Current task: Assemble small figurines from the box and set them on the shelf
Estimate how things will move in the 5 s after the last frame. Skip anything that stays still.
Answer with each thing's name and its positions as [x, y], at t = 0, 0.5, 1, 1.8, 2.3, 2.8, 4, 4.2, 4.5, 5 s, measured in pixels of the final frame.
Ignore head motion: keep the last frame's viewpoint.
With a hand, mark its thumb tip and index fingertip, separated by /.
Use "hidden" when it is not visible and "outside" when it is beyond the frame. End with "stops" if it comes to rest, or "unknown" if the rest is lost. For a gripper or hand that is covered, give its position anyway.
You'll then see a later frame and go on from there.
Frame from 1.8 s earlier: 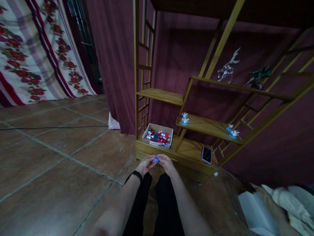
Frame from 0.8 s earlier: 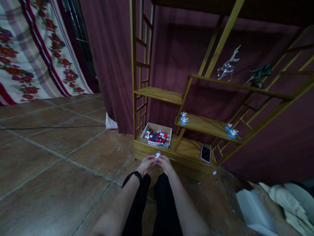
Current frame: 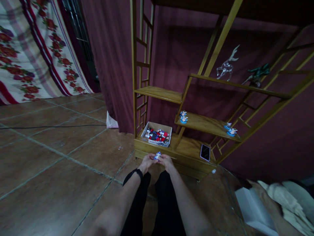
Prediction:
left hand: [159, 161]/[157, 156] [156, 156]/[156, 155] [156, 156]/[156, 155] [157, 157]/[157, 153] [157, 157]/[155, 153] [156, 157]/[157, 152] [155, 154]/[155, 153] stops

